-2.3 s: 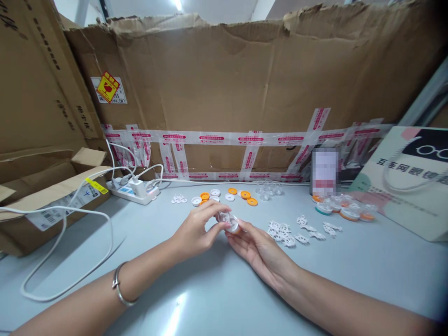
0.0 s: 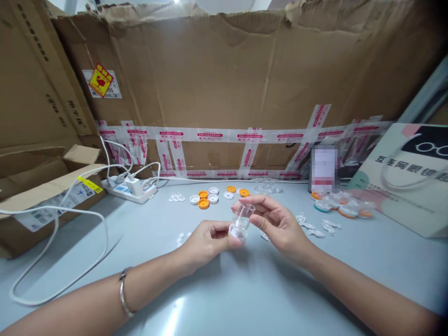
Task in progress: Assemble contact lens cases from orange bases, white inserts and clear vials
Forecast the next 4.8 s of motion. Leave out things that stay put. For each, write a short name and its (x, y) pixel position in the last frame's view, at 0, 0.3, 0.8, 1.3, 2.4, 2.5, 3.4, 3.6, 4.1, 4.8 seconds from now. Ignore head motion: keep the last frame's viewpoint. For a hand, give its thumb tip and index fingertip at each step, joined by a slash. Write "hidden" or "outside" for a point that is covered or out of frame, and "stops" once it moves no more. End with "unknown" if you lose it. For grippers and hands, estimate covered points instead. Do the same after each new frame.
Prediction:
orange base with white insert: (237, 233) (237, 229) (231, 222) (227, 217) (234, 227) (233, 226) (229, 220) (228, 219) (230, 228) (232, 229)
clear vial: (244, 215) (251, 204) (243, 217) (241, 221) (241, 221) (241, 221) (241, 221) (240, 222) (242, 205) (239, 217)
white lens basket: (240, 225) (250, 241) (250, 241) (261, 259) (235, 219) (235, 219) (231, 214) (230, 211) (233, 220) (236, 220)
left hand: (245, 239)/(248, 237) (244, 238)/(248, 234) (239, 232)/(239, 222) (234, 226)/(234, 217) (242, 237)/(243, 222) (242, 236)/(243, 222) (234, 231)/(237, 218) (233, 229)/(235, 218) (236, 237)/(239, 233) (240, 238)/(242, 235)
right hand: (247, 216)/(242, 203) (257, 204)/(252, 190) (242, 219)/(237, 211) (260, 250)/(257, 244) (240, 217)/(233, 213) (240, 218)/(233, 215) (244, 215)/(238, 208) (243, 224)/(237, 212) (247, 207)/(241, 191) (240, 226)/(230, 208)

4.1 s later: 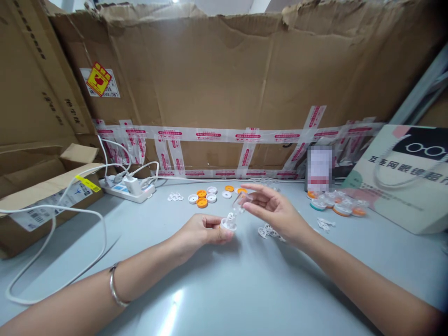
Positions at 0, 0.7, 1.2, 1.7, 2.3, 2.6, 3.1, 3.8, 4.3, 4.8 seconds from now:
orange base with white insert: (228, 226) (230, 226) (228, 225) (230, 225) (233, 220) (232, 218) (235, 225) (234, 219) (294, 196) (302, 196)
clear vial: (240, 203) (237, 214) (236, 214) (236, 216) (236, 207) (235, 204) (237, 210) (236, 208) (295, 190) hidden
white lens basket: (231, 217) (235, 217) (234, 216) (235, 217) (235, 208) (235, 206) (237, 211) (237, 209) (296, 191) hidden
left hand: (234, 234)/(236, 230) (237, 235)/(240, 232) (240, 232)/(242, 223) (240, 231)/(242, 224) (237, 226)/(243, 218) (237, 226)/(239, 217) (236, 230)/(242, 223) (235, 225)/(241, 214) (230, 220)/(234, 219) (225, 216)/(230, 215)
right hand: (244, 205)/(239, 190) (238, 223)/(228, 206) (236, 225)/(234, 209) (237, 215)/(243, 211) (239, 221)/(240, 198) (236, 221)/(242, 192) (243, 224)/(241, 198) (237, 223)/(238, 203) (291, 197)/(296, 186) (306, 191)/(305, 187)

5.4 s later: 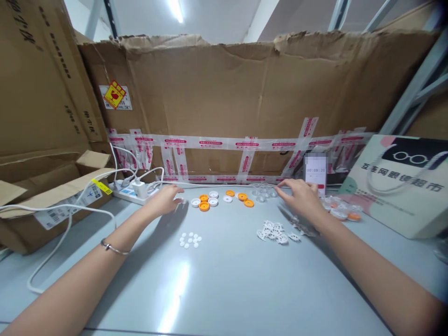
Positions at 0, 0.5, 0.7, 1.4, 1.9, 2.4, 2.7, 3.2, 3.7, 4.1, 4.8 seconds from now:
orange round base: (249, 203) (249, 203) (249, 203) (249, 203) (249, 203) (249, 199) (251, 200) (227, 221) (232, 224) (235, 219) (232, 223)
left hand: (184, 197)/(187, 194) (183, 201)/(185, 205) (185, 197)/(188, 199) (228, 228)/(234, 224) (189, 199)/(190, 200) (186, 206)/(189, 201) (188, 208)/(192, 203) (190, 213)/(196, 207) (182, 204)/(186, 199) (168, 207)/(169, 211) (173, 216)/(172, 220)
right hand: (278, 188)/(279, 189) (272, 191)/(272, 193) (270, 191)/(270, 193) (250, 210)/(248, 210) (251, 209)/(247, 212) (250, 200)/(251, 196) (249, 202)/(249, 198) (231, 226)/(224, 222) (234, 228)/(226, 224) (236, 223)/(229, 219) (235, 229)/(227, 219)

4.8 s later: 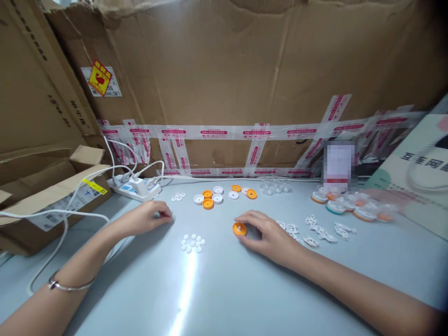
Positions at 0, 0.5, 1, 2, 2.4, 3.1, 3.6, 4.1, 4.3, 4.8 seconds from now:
small white gear: hidden (172, 218) (200, 221) hidden hidden hidden hidden hidden hidden hidden
left hand: (172, 219)/(171, 223) (171, 219)/(172, 221) (199, 221)/(201, 224) (231, 227)/(235, 229) (226, 231)/(234, 230) (226, 235)/(237, 229) (226, 236)/(237, 231) (226, 237)/(236, 232) (228, 238)/(235, 234) (188, 220)/(192, 221)
right hand: (243, 236)/(233, 224) (242, 233)/(234, 224) (243, 236)/(237, 225) (237, 236)/(234, 224) (237, 234)/(233, 226) (237, 234)/(232, 228) (237, 235)/(232, 231) (236, 234)/(233, 236) (236, 234)/(233, 237) (238, 235)/(233, 233)

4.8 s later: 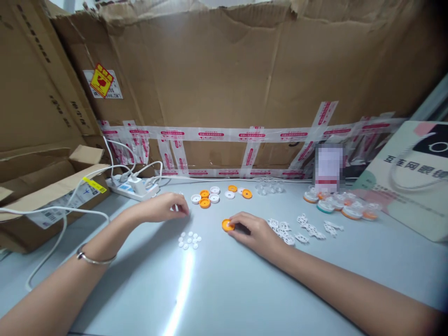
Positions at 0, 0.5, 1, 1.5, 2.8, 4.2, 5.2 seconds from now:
small white gear: hidden hidden hidden hidden (194, 231) (223, 225) hidden
left hand: (185, 217)/(189, 218) (189, 232)/(191, 232) (190, 231)/(191, 232) (200, 223)/(205, 226) (191, 230)/(195, 232) (222, 230)/(226, 227) (220, 231)/(229, 234)
right hand: (232, 231)/(228, 229) (233, 232)/(227, 220) (233, 232)/(226, 220) (231, 232)/(226, 220) (231, 233)/(226, 222) (240, 221)/(234, 221) (235, 228)/(230, 230)

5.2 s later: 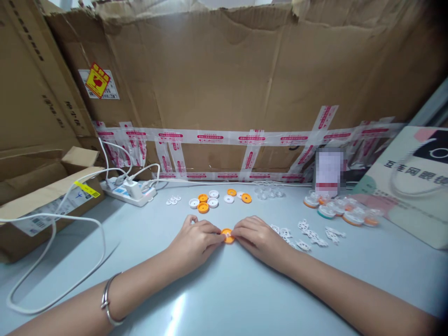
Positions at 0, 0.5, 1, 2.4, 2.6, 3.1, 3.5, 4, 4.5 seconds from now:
white round insert: (213, 203) (213, 203) (213, 203) (212, 208) (212, 212) (220, 219) (223, 226) (224, 229) (226, 229)
left hand: (220, 240)/(229, 243) (219, 240)/(227, 244) (220, 239)/(228, 242) (212, 214)/(213, 214) (213, 213)/(211, 215) (219, 210)/(219, 215) (226, 225)/(228, 219) (228, 229)/(231, 224) (229, 231)/(232, 225)
right hand: (235, 237)/(230, 238) (238, 236)/(230, 238) (241, 240)/(232, 243) (244, 228)/(234, 227) (244, 228)/(235, 227) (231, 250)/(232, 226) (226, 252)/(233, 234) (227, 247)/(230, 235) (227, 246)/(229, 235)

